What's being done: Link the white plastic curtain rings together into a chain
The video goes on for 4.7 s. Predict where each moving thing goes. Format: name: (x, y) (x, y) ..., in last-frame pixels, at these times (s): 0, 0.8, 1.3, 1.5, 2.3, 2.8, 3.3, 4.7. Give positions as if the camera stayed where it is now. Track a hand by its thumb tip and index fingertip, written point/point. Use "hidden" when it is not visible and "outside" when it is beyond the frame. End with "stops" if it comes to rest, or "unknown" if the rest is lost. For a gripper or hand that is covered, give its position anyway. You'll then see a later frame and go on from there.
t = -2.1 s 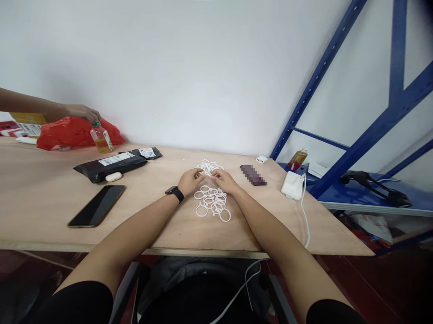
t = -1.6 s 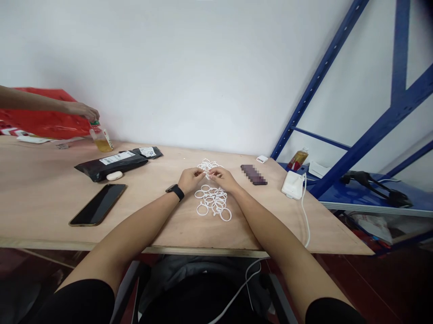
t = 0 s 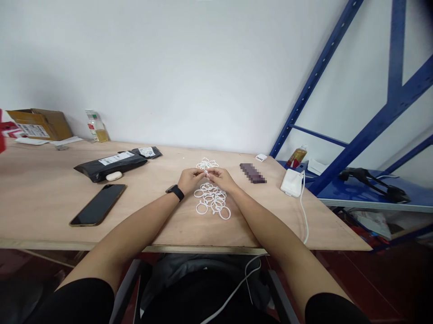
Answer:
white plastic curtain ring: (206, 173) (207, 173) (214, 185) hidden hidden hidden hidden hidden
white plastic curtain ring: hidden hidden hidden (214, 172) (206, 175) (209, 182) hidden hidden
left hand: (206, 173)/(206, 173) (207, 174)/(208, 176) (211, 186)/(213, 188) (215, 188)/(212, 193) (207, 177)/(208, 173) (207, 183)/(208, 182) stops
right hand: (206, 175)/(205, 171) (207, 173)/(209, 175) (217, 173)/(213, 168) (217, 177)/(212, 172) (210, 173)/(205, 172) (218, 168)/(214, 161) (218, 177)/(215, 174) (215, 175)/(213, 175)

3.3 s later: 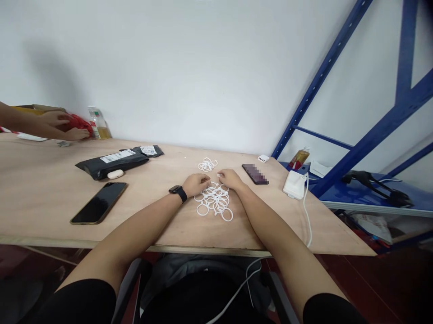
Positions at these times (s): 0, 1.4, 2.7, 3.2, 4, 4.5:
left hand: (209, 182)/(210, 180) (208, 182)/(210, 180) (207, 181)/(209, 183) (206, 179)/(207, 180) (209, 173)/(209, 176) (206, 178)/(207, 178)
right hand: (220, 177)/(217, 174) (217, 175)/(214, 175) (213, 172)/(207, 166) (214, 171)/(213, 171) (211, 172)/(206, 172) (215, 171)/(214, 175)

